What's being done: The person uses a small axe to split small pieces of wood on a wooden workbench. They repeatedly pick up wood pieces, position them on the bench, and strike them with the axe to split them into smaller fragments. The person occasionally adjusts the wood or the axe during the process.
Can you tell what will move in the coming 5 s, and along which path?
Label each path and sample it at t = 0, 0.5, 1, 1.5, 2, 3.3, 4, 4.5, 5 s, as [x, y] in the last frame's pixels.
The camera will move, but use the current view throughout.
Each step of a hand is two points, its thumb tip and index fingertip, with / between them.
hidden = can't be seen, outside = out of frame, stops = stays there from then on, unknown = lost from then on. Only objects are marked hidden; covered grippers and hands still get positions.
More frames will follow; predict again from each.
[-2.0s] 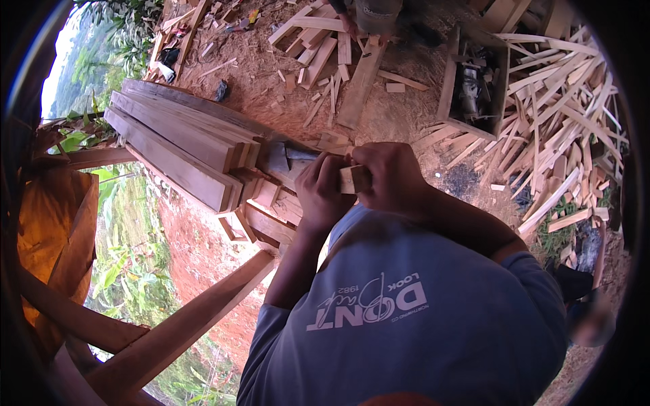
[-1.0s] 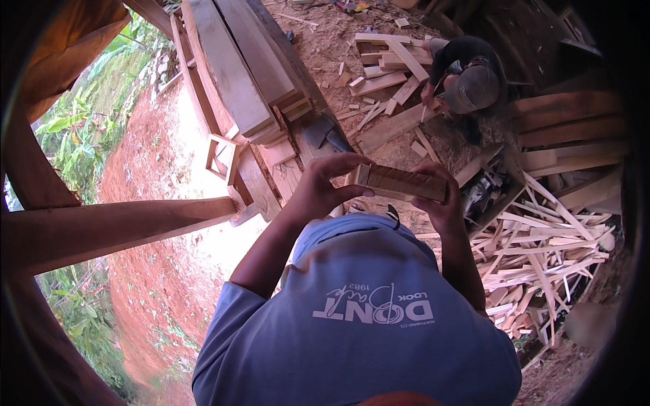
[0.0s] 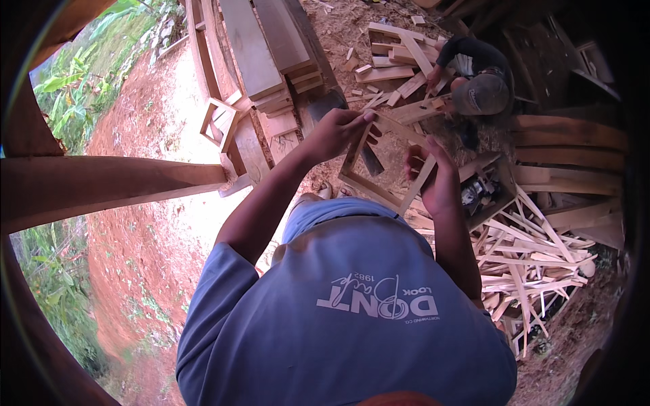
small square wooden frame: [388, 162] [384, 159] [393, 164] [385, 170] [366, 161] [343, 224] [348, 232] [360, 215] [365, 211]
left hand: [371, 115]/[375, 129] [359, 117]/[366, 120] [355, 164]/[359, 134] [351, 175]/[355, 136] [362, 152]/[354, 115] [347, 210]/[347, 189] [353, 223]/[342, 187] [363, 245]/[368, 237] [380, 253]/[369, 241]
right hand: [429, 138]/[418, 143] [422, 141]/[412, 135] [420, 186]/[415, 151] [411, 187]/[408, 158] [372, 198]/[384, 159] [369, 236]/[364, 210] [349, 201]/[346, 196] [370, 215]/[368, 206] [399, 238]/[398, 217]

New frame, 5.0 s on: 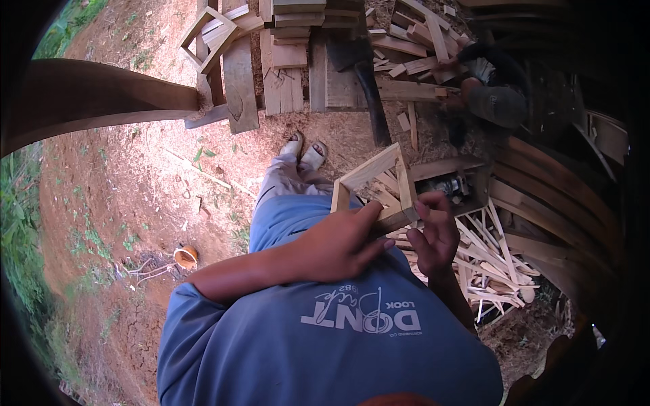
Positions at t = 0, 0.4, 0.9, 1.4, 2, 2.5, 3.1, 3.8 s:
small square wooden frame: [376, 189] [392, 180] [373, 179] [350, 184] [336, 176] [342, 172] [340, 172] [352, 131]
left hand: [384, 243]/[373, 225] [399, 232]/[392, 211] [367, 216]/[356, 196] [345, 202]/[322, 181] [329, 195]/[319, 173] [331, 184]/[331, 156] [328, 182]/[329, 137] [342, 129]/[325, 95]
right hand: [407, 231]/[414, 208] [426, 223]/[440, 206] [405, 206]/[412, 199] [368, 197]/[373, 169] [349, 196]/[351, 162] [352, 192]/[351, 162] [341, 191]/[331, 161] [362, 95]/[368, 92]

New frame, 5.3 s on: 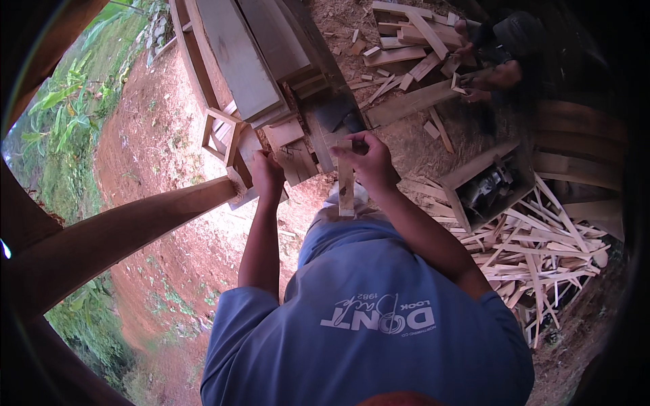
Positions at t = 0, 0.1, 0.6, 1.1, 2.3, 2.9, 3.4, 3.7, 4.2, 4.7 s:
small axe with black handle: [347, 120] [347, 120] [347, 120] [347, 120] [347, 120] [347, 120] [347, 120] [347, 120] [349, 125] [380, 125]
small metal nail: hidden hidden [313, 146] [325, 146] [330, 147] [329, 148] hidden hidden hidden hidden
left hand: [272, 154]/[268, 153] [271, 160]/[269, 158] [309, 143]/[314, 139] [325, 150]/[331, 142] [330, 149]/[338, 141] [329, 150]/[338, 142] [331, 151]/[339, 142] [333, 147]/[340, 141] [338, 150]/[342, 140] [342, 150]/[346, 134]
right hand: [332, 151]/[346, 145] [329, 153]/[345, 146] [324, 157]/[340, 145] [325, 158]/[342, 146] [328, 159]/[344, 146] [326, 160]/[345, 146] [327, 162]/[345, 145] [346, 156]/[358, 141] [366, 158]/[376, 143] [384, 151]/[386, 148]

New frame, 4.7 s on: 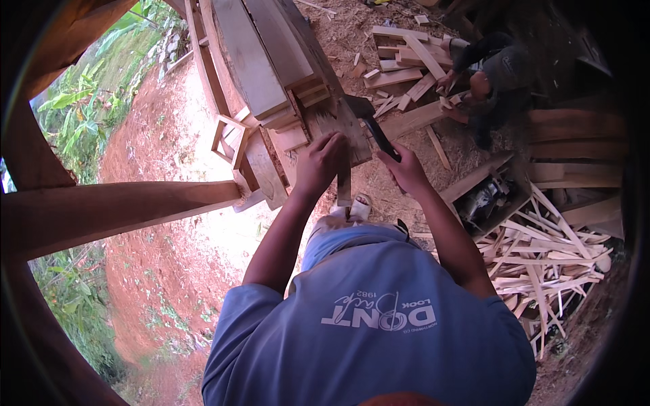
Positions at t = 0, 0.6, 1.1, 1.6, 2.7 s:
small axe with black handle: [377, 132] [386, 167] [377, 165] hidden [381, 164]
right hand: [380, 154]/[383, 154] [400, 197]/[392, 188] [391, 194]/[384, 186] unknown

